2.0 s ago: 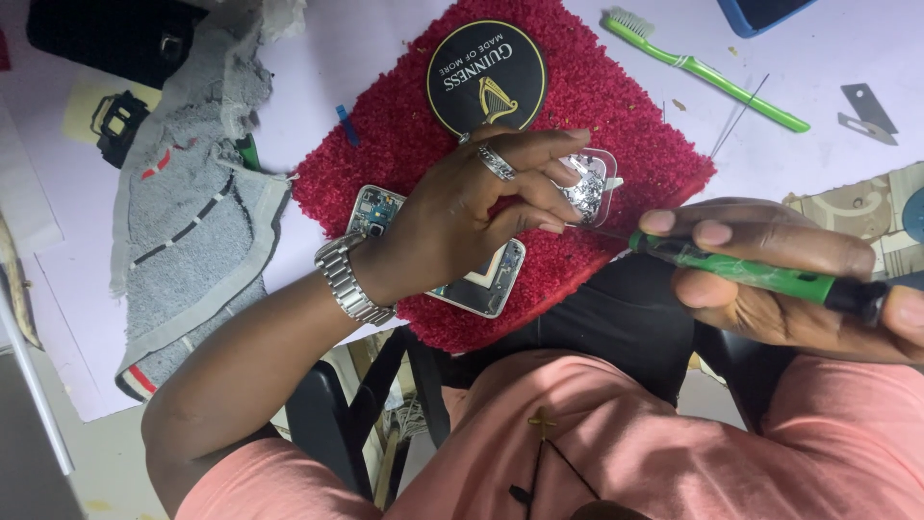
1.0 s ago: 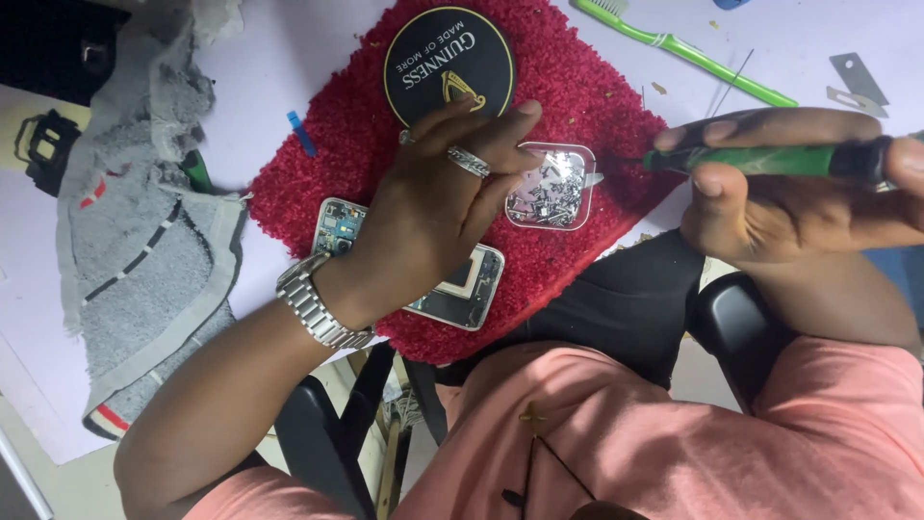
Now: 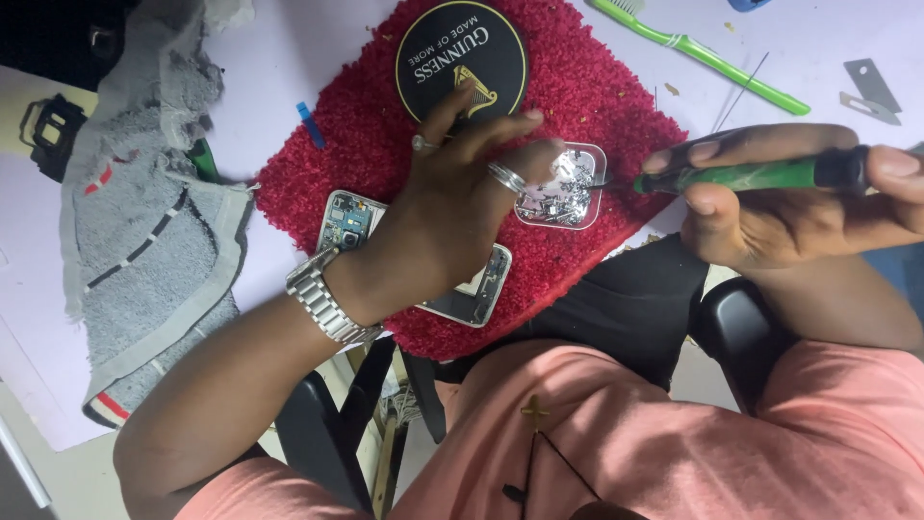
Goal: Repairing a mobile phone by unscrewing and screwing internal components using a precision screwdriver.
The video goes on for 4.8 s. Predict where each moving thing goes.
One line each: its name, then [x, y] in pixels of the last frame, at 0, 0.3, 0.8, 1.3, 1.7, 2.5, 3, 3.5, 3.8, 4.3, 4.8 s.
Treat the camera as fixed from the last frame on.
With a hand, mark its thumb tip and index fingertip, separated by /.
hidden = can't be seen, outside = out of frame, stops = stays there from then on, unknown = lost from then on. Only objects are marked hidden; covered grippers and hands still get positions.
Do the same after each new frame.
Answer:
green and black precision screwdriver: [744, 176] [711, 191] [700, 185] [727, 157] [750, 97] [732, 94] [715, 176] [618, 218] [611, 213] [611, 220] [620, 218]
left hand: [486, 191]/[558, 152] [494, 176]/[552, 149] [497, 174]/[556, 150] [509, 188]/[564, 150] [550, 201]/[566, 135] [555, 196]/[567, 125] [516, 206]/[530, 95] [518, 343]/[456, 252] [517, 331]/[459, 245] stops
right hand: [718, 161]/[695, 144] [809, 191]/[687, 175] [801, 179]/[681, 171] [690, 152]/[832, 137] [714, 104]/[875, 35] [693, 101]/[850, 36] [685, 179]/[834, 130] [587, 206]/[708, 192] [576, 206]/[694, 192] [579, 214]/[696, 207] [589, 199]/[700, 184]

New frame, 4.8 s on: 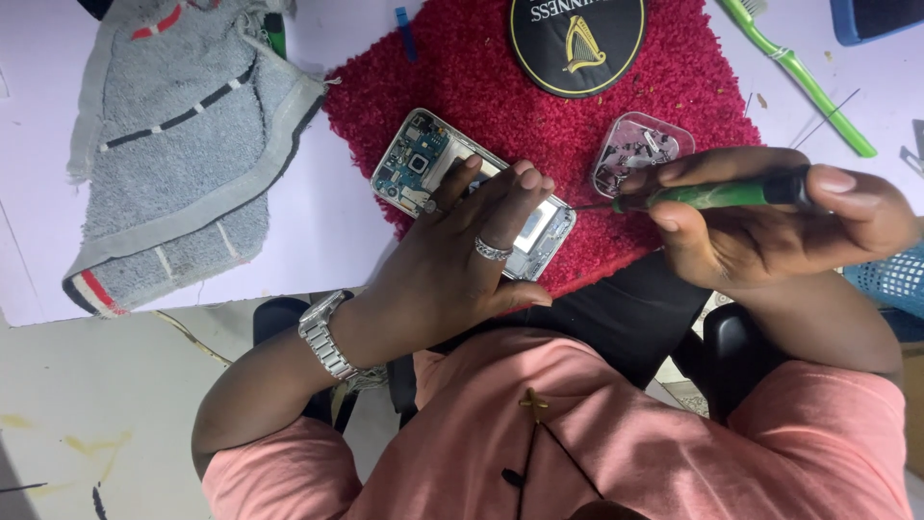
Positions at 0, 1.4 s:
green and black precision screwdriver: [707, 195] [619, 200]
right hand: [674, 172]/[812, 171] [594, 251]/[624, 199]

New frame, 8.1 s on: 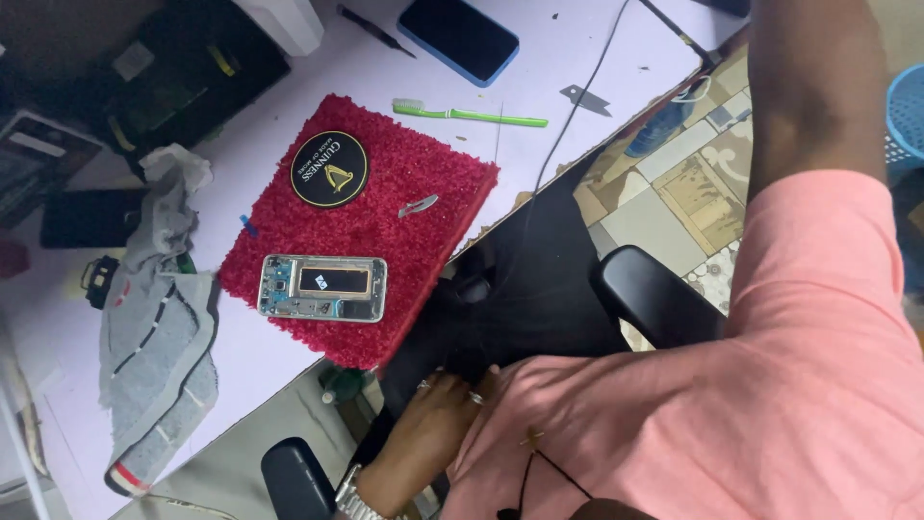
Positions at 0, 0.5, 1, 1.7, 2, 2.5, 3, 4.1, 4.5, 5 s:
opened smartphone with exposed circuit board: [322, 287] [322, 287] [310, 280] [308, 313] [291, 299] [308, 300] [308, 293] [314, 283] [318, 289] [326, 294]
black wired earphones: hidden hidden hidden [357, 264] [347, 278] [337, 275] hidden [330, 279] [336, 270] [347, 267]
left hand: [470, 419]/[492, 377] [438, 380]/[416, 363] [394, 305]/[343, 250] [349, 296]/[327, 262] [345, 296]/[324, 270] [355, 291]/[337, 271] [356, 285]/[336, 263] [352, 279]/[337, 257] [359, 283]/[339, 256] [363, 287]/[350, 263]

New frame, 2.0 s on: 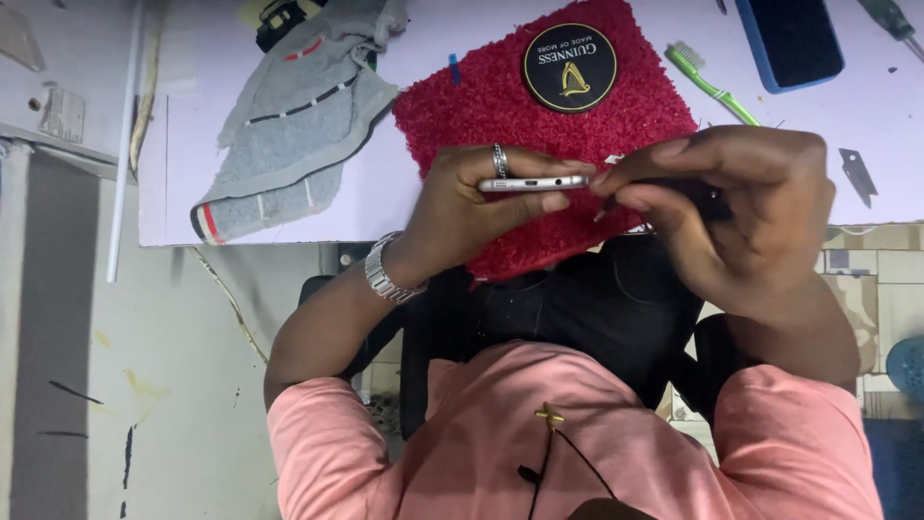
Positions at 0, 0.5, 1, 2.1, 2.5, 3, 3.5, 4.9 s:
opened smartphone with exposed circuit board: [533, 183] [544, 196] [541, 188] [552, 181] [556, 191] [560, 201] [552, 198] [589, 124]
black wired earphones: [612, 204] [602, 193] hidden [611, 195] [614, 189] [638, 196] [620, 217] [598, 231]
left hand: [567, 214]/[575, 176] [576, 216]/[581, 185] [575, 209]/[579, 176] [578, 201]/[581, 170] [583, 210]/[589, 172] [585, 216]/[591, 185] [581, 213]/[591, 179] [524, 227]/[503, 130]
right hand: [629, 193]/[670, 158] [611, 182]/[637, 194] [599, 183]/[588, 183] [602, 193]/[595, 157] [647, 184]/[632, 202] [612, 171]/[597, 174] [601, 188]/[586, 186] [628, 173]/[600, 174]

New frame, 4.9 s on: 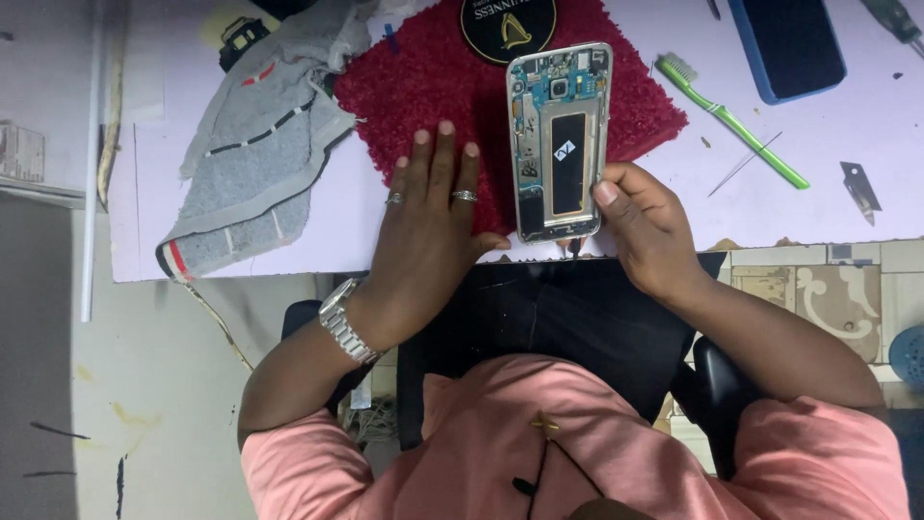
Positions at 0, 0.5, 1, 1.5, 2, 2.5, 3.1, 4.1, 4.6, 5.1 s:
opened smartphone with exposed circuit board: [557, 143] [558, 152] [558, 157] [557, 161] [554, 166] [511, 218] [433, 203] [506, 233] [504, 230] [519, 232]
black wired earphones: [575, 251] [579, 258] [577, 263] [576, 265] [576, 267] [565, 312] [555, 266] [499, 322] [735, 270] [734, 73]
left hand: [504, 245]/[474, 148] [512, 293]/[501, 210] [501, 296]/[504, 220] [499, 298]/[502, 221] [497, 299]/[502, 222] [532, 235]/[537, 190] [463, 214]/[487, 166] [472, 194]/[532, 226] [470, 185]/[541, 231] [517, 252]/[535, 202]
right hand: [602, 191]/[574, 192] [609, 201]/[581, 199] [605, 206]/[580, 206] [604, 208]/[578, 208] [604, 209]/[576, 209] [574, 248]/[538, 245] [558, 284]/[553, 284] [487, 333]/[484, 310] [779, 401]/[755, 396] [754, 94]/[700, 48]

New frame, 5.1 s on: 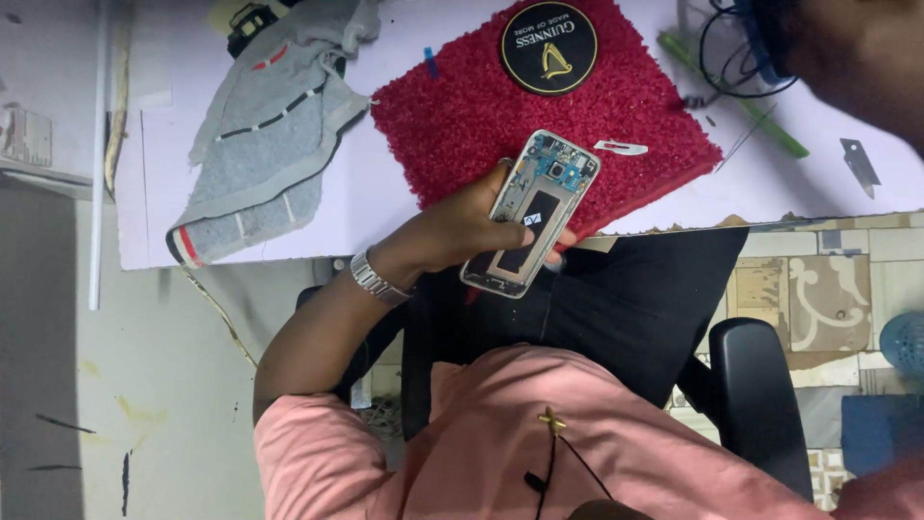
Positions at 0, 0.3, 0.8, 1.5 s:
opened smartphone with exposed circuit board: [530, 214] [521, 216] [513, 217] [509, 182]
black wired earphones: [733, 58] [669, 30] [682, 56] [682, 56]
left hand: [529, 232]/[544, 184] [526, 231]/[547, 190] [526, 233]/[549, 210] [511, 176]/[480, 121]
right hand: [754, 77]/[701, 33] [656, 78]/[611, 53] [541, 147]/[525, 124] [561, 149]/[558, 102]

